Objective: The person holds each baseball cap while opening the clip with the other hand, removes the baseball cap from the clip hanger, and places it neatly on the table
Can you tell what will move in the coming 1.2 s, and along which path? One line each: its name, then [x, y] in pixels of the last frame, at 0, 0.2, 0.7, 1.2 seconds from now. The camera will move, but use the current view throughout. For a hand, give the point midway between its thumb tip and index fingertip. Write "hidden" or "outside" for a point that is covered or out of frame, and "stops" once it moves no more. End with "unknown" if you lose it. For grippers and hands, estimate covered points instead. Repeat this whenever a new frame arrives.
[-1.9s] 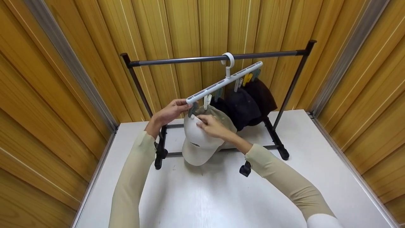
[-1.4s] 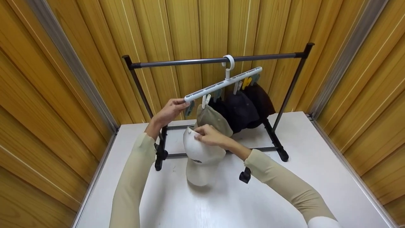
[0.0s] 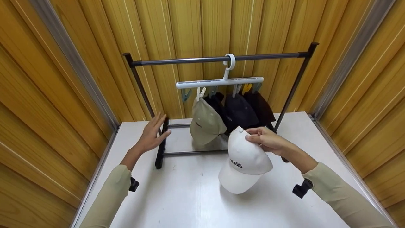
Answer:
white baseball cap: [244, 160] [252, 159] [263, 155] [270, 162]
left hand: [171, 125] [172, 132] [175, 143] [175, 148]
right hand: [245, 139] [255, 137] [275, 139] [287, 145]

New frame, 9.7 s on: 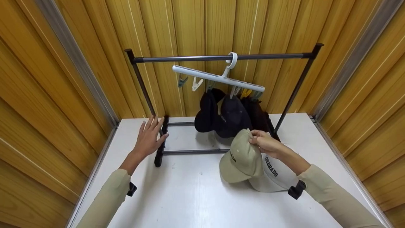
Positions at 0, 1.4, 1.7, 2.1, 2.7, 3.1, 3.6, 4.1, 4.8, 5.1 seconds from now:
beige baseball cap: [241, 158] [252, 168] [254, 167] [254, 167] [252, 172] stops
right hand: [250, 140] [273, 154] [275, 154] [275, 154] [274, 143] [267, 131] [243, 116] [228, 116] [221, 111] [219, 108]

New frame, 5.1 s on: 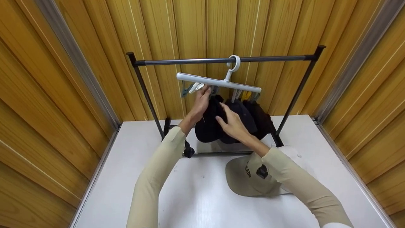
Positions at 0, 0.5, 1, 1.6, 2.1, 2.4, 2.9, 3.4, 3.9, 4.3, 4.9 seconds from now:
black baseball cap with white logo: [209, 121] [210, 125] [214, 127] [217, 137] [220, 143] [223, 147] [227, 152] [228, 158] [228, 163] [229, 166] [226, 169]
left hand: [215, 86] [217, 89] [219, 90] [218, 93] [218, 95] [215, 100] [194, 120] [176, 130] [171, 137] [171, 140] [172, 143]
right hand: [221, 111] [220, 108] [222, 108] [219, 116] [223, 120] [227, 123] [231, 127] [232, 134] [233, 141] [234, 149] [242, 157]

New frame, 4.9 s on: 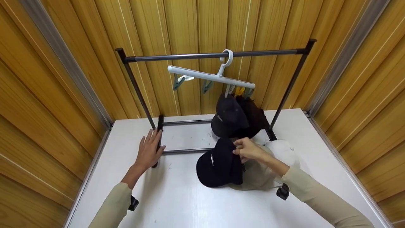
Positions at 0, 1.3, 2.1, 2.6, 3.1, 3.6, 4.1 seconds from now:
black baseball cap with white logo: [221, 165] [231, 169] stops
dark gray baseball cap: [229, 116] [229, 116] [229, 116] [229, 116] [225, 119] [222, 122] [216, 121]
left hand: [166, 140] [166, 143] [188, 135] [218, 107] [231, 89] [229, 90] [225, 91]
right hand: [236, 151] [252, 158] [258, 156] [252, 140] [243, 109] [235, 106] [227, 105]

